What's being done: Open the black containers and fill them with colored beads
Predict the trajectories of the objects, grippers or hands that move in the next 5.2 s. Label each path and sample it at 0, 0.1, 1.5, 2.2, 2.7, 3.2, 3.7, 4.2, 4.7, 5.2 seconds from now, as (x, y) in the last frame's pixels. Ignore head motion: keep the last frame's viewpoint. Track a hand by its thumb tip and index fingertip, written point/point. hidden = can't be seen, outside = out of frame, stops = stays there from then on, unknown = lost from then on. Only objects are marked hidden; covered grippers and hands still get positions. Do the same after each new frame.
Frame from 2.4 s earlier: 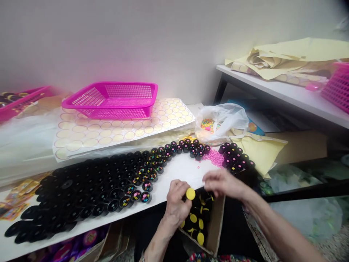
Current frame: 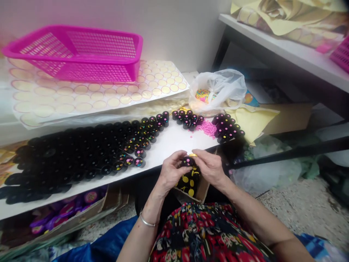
small black round container: (187, 161) (184, 159) (181, 145) (180, 146) (178, 146) (181, 146) (181, 146) (178, 146) stops
yellow plastic lid: (192, 155) (189, 156) (182, 141) (180, 141) (179, 141) (183, 142) (183, 141) (179, 142) stops
left hand: (192, 169)/(186, 155) (191, 166)/(186, 153) (179, 140)/(180, 140) unknown
right hand: (196, 159)/(190, 156) (192, 161)/(185, 156) (175, 146)/(176, 141) unknown

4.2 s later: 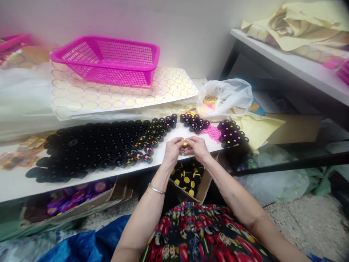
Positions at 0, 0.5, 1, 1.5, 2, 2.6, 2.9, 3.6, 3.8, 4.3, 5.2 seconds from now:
small black round container: (184, 146) (184, 146) (183, 145) (182, 149) (182, 146) (181, 145) (182, 144) (182, 146) (182, 145) (183, 147) (199, 168)
yellow plastic lid: (185, 143) (185, 142) (183, 142) (183, 146) (183, 142) (181, 142) (183, 141) (182, 142) (183, 142) (183, 144) (199, 167)
left hand: (187, 141)/(186, 140) (186, 141)/(186, 140) (184, 141)/(183, 140) (183, 138)/(183, 144) (180, 139)/(182, 143) (181, 148)/(182, 140) (182, 147)/(183, 145) (180, 142)/(182, 141) (182, 140)/(183, 142) (183, 139)/(183, 142) (205, 175)/(205, 164)
right hand: (185, 139)/(185, 142) (183, 141)/(186, 142) (183, 137)/(185, 137) (183, 138)/(183, 145) (179, 148)/(180, 143) (181, 145)/(181, 143) (183, 144)/(182, 141) (182, 145)/(181, 144) (181, 144)/(181, 141) (182, 139)/(182, 143) (206, 163)/(199, 160)

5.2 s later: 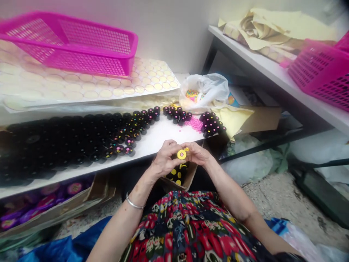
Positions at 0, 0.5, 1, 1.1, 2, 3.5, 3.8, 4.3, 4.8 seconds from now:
small black round container: (181, 156) (187, 163) (183, 166) (183, 166) hidden hidden hidden hidden hidden
yellow plastic lid: (182, 154) (187, 161) (183, 165) (183, 164) hidden hidden hidden hidden hidden
yellow plastic lid: hidden hidden hidden hidden hidden (174, 106) (172, 104) (177, 134) (173, 134)
left hand: (186, 161)/(186, 151) (190, 167)/(190, 165) (182, 168)/(186, 166) (183, 168)/(186, 167) (158, 118)/(156, 115) (164, 134)/(166, 127) (161, 124)/(161, 126) (169, 135)/(165, 127) (168, 136)/(166, 132)
right hand: (187, 149)/(181, 149) (189, 169)/(179, 154) (183, 173)/(175, 160) (184, 174)/(175, 161) (176, 171)/(174, 161) (177, 104)/(175, 105) (176, 105)/(173, 107) (180, 135)/(178, 139) (179, 132)/(178, 133)

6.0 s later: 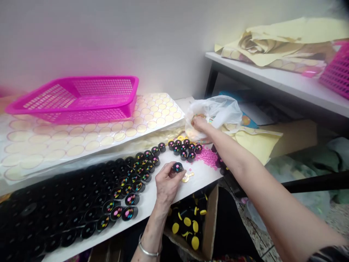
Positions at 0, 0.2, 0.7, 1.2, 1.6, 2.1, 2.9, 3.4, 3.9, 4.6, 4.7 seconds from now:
small black round container: (177, 168) (188, 143) (200, 121) (197, 123) (192, 125) (194, 125) (192, 132) (178, 185) (177, 188) stops
yellow plastic lid: (185, 178) (185, 178) (185, 178) (185, 178) (185, 178) (185, 178) (185, 178) (185, 180) (176, 188) (178, 184) (178, 185)
left hand: (184, 171)/(179, 163) (195, 147)/(192, 141) (205, 126)/(204, 122) (202, 127)/(199, 123) (197, 129)/(195, 124) (198, 129)/(196, 123) (197, 136)/(195, 130) (182, 191)/(181, 182) (182, 191)/(179, 181) (175, 186)/(178, 183) (176, 186)/(178, 183)
right hand: (194, 127)/(193, 125) (196, 123)/(195, 123) (202, 119)/(201, 121) (201, 116)/(197, 117) (195, 127)/(195, 128) (196, 122)/(194, 125) (197, 119)/(197, 121) (187, 184)/(184, 182) (177, 193)/(174, 189) (175, 192)/(173, 184) (174, 192)/(174, 181)

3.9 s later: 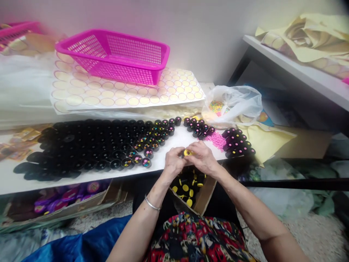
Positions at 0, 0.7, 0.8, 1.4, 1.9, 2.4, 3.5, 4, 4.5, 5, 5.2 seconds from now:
small black round container: (185, 155) (187, 154) (187, 154) (187, 156) (187, 158) (187, 157) (205, 183) (199, 187) hidden hidden hidden
yellow plastic lid: (187, 152) (189, 151) (189, 151) (189, 153) (188, 155) (188, 155) (206, 181) (200, 186) hidden hidden hidden
left hand: (189, 158)/(188, 151) (187, 151)/(189, 150) (187, 151)/(189, 150) (187, 150)/(188, 150) (188, 149)/(187, 151) (187, 148)/(188, 153) (207, 184)/(207, 182) (194, 190)/(202, 188) (176, 132)/(173, 129) (174, 130)/(176, 130) (180, 134)/(181, 134)
right hand: (188, 156)/(185, 153) (185, 155)/(184, 150) (185, 156)/(185, 148) (194, 150)/(193, 155) (189, 148)/(189, 154) (190, 147)/(188, 153) (203, 191)/(199, 169) (194, 195)/(189, 180) (194, 190)/(191, 180) (209, 111)/(206, 112) (196, 116)/(195, 117)

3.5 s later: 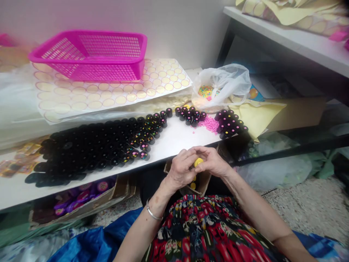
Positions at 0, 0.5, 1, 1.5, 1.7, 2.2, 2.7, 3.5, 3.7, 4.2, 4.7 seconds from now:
yellow plastic lid: hidden hidden hidden hidden hidden hidden hidden hidden (189, 102) (181, 133) (181, 139)
left hand: (201, 165)/(201, 163) (191, 172)/(198, 169) (167, 123)/(164, 120) (165, 122)/(167, 121) (171, 125)/(173, 124) (182, 133)/(179, 123) (182, 135)/(177, 125) (181, 136)/(178, 126) (181, 136)/(179, 125) (184, 134)/(184, 136) (180, 144)/(181, 142)
right hand: (196, 171)/(191, 153) (192, 177)/(186, 165) (192, 173)/(189, 165) (197, 97)/(195, 99) (186, 105)/(185, 105) (185, 108)/(184, 103) (181, 108)/(184, 102) (181, 106)/(185, 101) (188, 98)/(188, 98) (186, 144)/(180, 143) (184, 143)/(179, 137)

